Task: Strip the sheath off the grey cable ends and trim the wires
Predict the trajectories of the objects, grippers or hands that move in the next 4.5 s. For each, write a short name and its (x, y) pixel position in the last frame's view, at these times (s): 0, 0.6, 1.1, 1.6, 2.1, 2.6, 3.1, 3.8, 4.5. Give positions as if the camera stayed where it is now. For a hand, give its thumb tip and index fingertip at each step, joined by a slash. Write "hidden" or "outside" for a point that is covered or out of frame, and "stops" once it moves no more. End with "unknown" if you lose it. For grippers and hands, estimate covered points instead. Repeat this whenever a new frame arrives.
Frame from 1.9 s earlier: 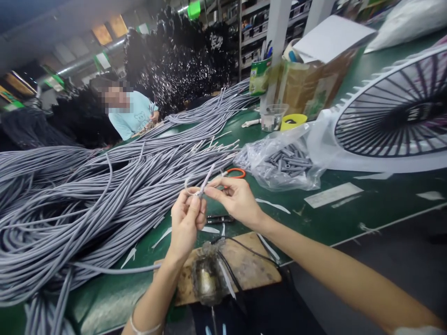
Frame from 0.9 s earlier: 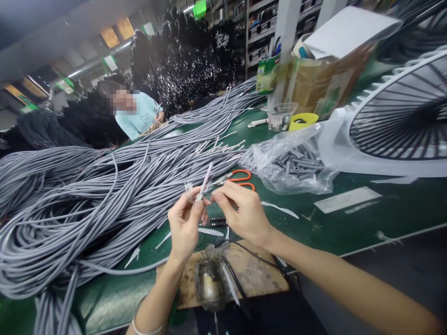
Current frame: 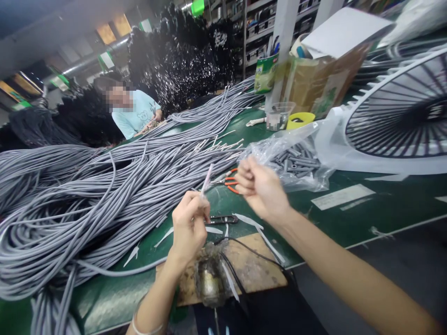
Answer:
grey cable: (203, 193) (202, 198) (204, 197) (202, 198) (205, 198) (205, 199) (211, 201) (216, 214) (214, 212)
thin metal pick: (218, 188) (222, 186) (231, 200) hidden hidden hidden hidden hidden hidden
left hand: (204, 203)/(210, 216) (205, 203)/(183, 221) (212, 198)/(203, 197) (203, 203)/(204, 194) (203, 202)/(209, 191) (205, 203)/(209, 195) (206, 207)/(212, 202) (216, 218)/(214, 239) (216, 218)/(195, 229)
right hand: (242, 156)/(247, 175) (208, 185)/(215, 192) (216, 191)/(213, 194) (238, 170)/(238, 170) (219, 194)/(221, 197) (217, 192)/(222, 200) (219, 187)/(225, 197) (254, 140)/(255, 164) (222, 216)/(202, 176)

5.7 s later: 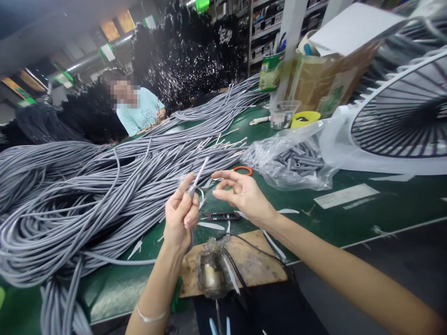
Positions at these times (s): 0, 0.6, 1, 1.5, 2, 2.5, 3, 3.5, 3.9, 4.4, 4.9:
grey cable: (192, 191) (194, 195) (202, 193) (196, 197) (203, 204) (199, 206) (202, 192) (204, 190) (194, 186) (203, 190) (207, 196)
thin metal pick: hidden hidden hidden (246, 178) (242, 184) (237, 190) (247, 193) (239, 202) (224, 240) (239, 199) (231, 202)
left hand: (193, 193)/(195, 178) (196, 198)/(202, 189) (202, 197)/(210, 190) (199, 198)/(204, 195) (207, 203)/(219, 187) (205, 209)/(207, 204) (206, 195)/(199, 177) (198, 194)/(201, 192) (191, 189)/(191, 189) (202, 193)/(199, 195) (221, 204)/(196, 192)
right hand: (212, 192)/(212, 179) (280, 155)/(285, 155) (217, 190)/(212, 193) (228, 172)/(238, 191) (217, 199)/(209, 201) (230, 174)/(227, 183) (227, 177)/(221, 181) (214, 194)/(211, 200) (210, 221)/(209, 232) (219, 185)/(218, 187) (215, 195)/(213, 201)

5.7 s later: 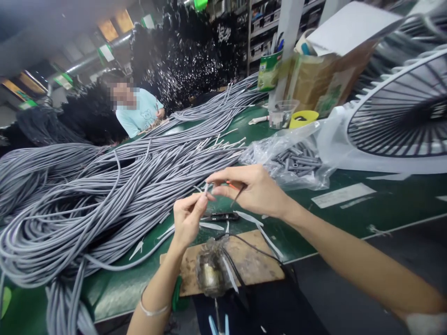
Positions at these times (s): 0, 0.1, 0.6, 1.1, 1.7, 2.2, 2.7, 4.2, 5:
grey cable: (206, 192) (210, 196) (215, 195) (213, 195) (213, 197) (219, 205) (217, 204) (210, 202) (208, 195)
thin metal pick: (237, 195) (237, 189) (240, 200) hidden hidden (243, 180) (238, 187) (241, 196) (233, 214)
left hand: (206, 195)/(214, 205) (211, 197)/(217, 209) (210, 199)/(220, 201) (207, 197)/(216, 197) (209, 198)/(218, 199) (215, 204)/(222, 205) (216, 203)/(221, 208) (212, 201)/(219, 204) (206, 198)/(210, 195)
right hand: (214, 186)/(211, 187) (213, 186)/(215, 190) (219, 192)/(230, 204) (214, 188)/(233, 206) (217, 181)/(221, 194) (220, 195)/(226, 200) (221, 186)/(225, 194) (221, 195)/(207, 161) (214, 203)/(233, 214)

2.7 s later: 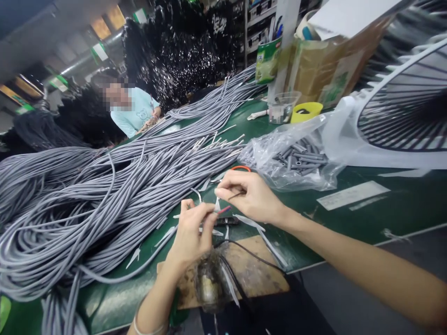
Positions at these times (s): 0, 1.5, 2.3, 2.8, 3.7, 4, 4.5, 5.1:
grey cable: (214, 213) (205, 211) (204, 202) (187, 191) (198, 199) (199, 200) (201, 202) (210, 207)
black thread snips: (226, 221) (226, 221) (226, 221) (226, 221) (206, 200) (206, 201) (222, 197) (222, 206)
thin metal pick: (236, 195) (239, 205) (231, 224) hidden hidden hidden hidden hidden
left hand: (212, 212)/(218, 217) (207, 211)/(216, 212) (202, 204)/(207, 201) (188, 194)/(192, 191) (199, 202)/(203, 202) (201, 203)/(204, 201) (204, 205)/(206, 204) (217, 212)/(216, 201)
right hand: (217, 193)/(222, 202) (217, 203)/(200, 167) (210, 212)/(231, 224) (217, 213)/(219, 208) (205, 202)/(208, 191) (205, 201)/(211, 194) (208, 192)/(212, 198) (215, 198)/(219, 207)

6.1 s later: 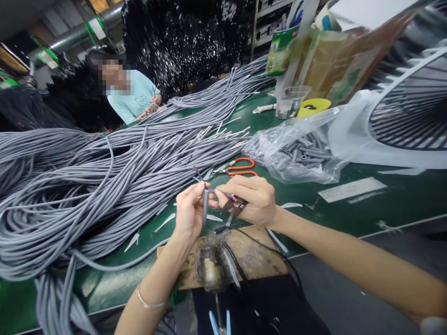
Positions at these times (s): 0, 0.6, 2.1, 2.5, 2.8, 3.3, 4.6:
grey cable: (206, 194) (190, 190) (201, 184) (204, 187) (205, 188) (208, 190) (62, 220)
orange-handled scissors: (237, 169) (237, 169) (234, 172) (230, 184) (225, 193) (234, 194) (230, 181)
black thread snips: (234, 200) (227, 194) (217, 224) stops
left hand: (207, 184)/(207, 186) (188, 172)/(190, 183) (202, 187)/(205, 187) (204, 189)/(209, 189) (201, 193)/(209, 192) (208, 192)/(212, 191) (60, 221)/(62, 222)
right hand: (220, 192)/(216, 196) (216, 198)/(217, 196) (220, 181)/(230, 173) (218, 189)/(222, 181) (217, 194)/(216, 188) (218, 187)/(231, 195) (233, 178)/(229, 180)

